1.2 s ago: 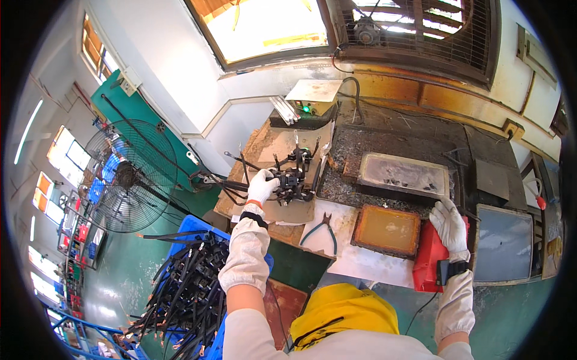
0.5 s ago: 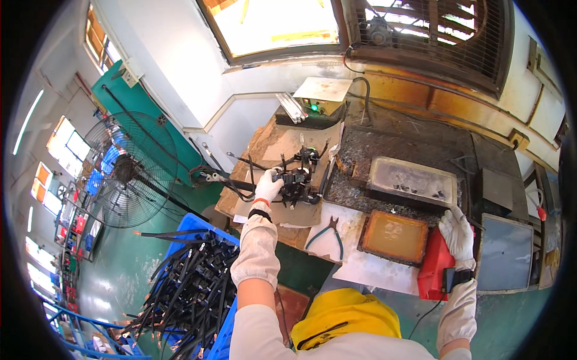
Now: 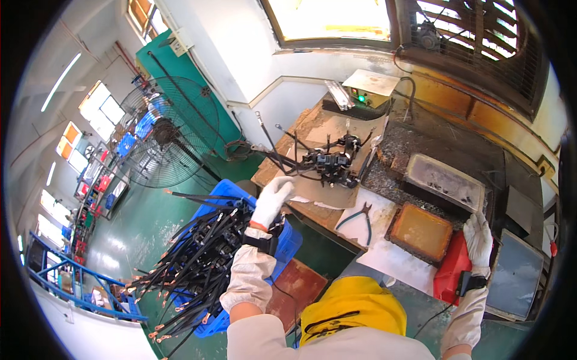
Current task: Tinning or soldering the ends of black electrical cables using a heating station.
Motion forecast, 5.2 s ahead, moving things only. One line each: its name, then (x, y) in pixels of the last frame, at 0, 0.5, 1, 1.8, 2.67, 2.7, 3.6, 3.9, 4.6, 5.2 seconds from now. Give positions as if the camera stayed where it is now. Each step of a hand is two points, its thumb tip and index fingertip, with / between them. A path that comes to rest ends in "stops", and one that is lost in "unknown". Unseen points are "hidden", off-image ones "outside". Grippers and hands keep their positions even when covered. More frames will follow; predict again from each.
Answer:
black cable assembly with ring terminals: hidden hidden hidden (235, 247) (240, 242) (239, 242) (231, 236) (271, 231) (353, 250) (407, 243)
left hand: (289, 184)/(292, 181) (209, 244)/(212, 242) (205, 234)/(195, 232) (223, 243)/(226, 248) (227, 237)/(229, 243) (226, 238)/(228, 243) (206, 234)/(220, 228) (230, 230)/(248, 223) (316, 246)/(325, 249) (341, 251)/(347, 234)
right hand: (486, 223)/(478, 211) (486, 221)/(479, 210) (486, 219)/(481, 208) (487, 219)/(483, 209) (486, 220)/(481, 209) (486, 220)/(481, 209) (482, 230)/(476, 216) (411, 263)/(407, 247) (370, 263)/(369, 248) (396, 262)/(415, 238)

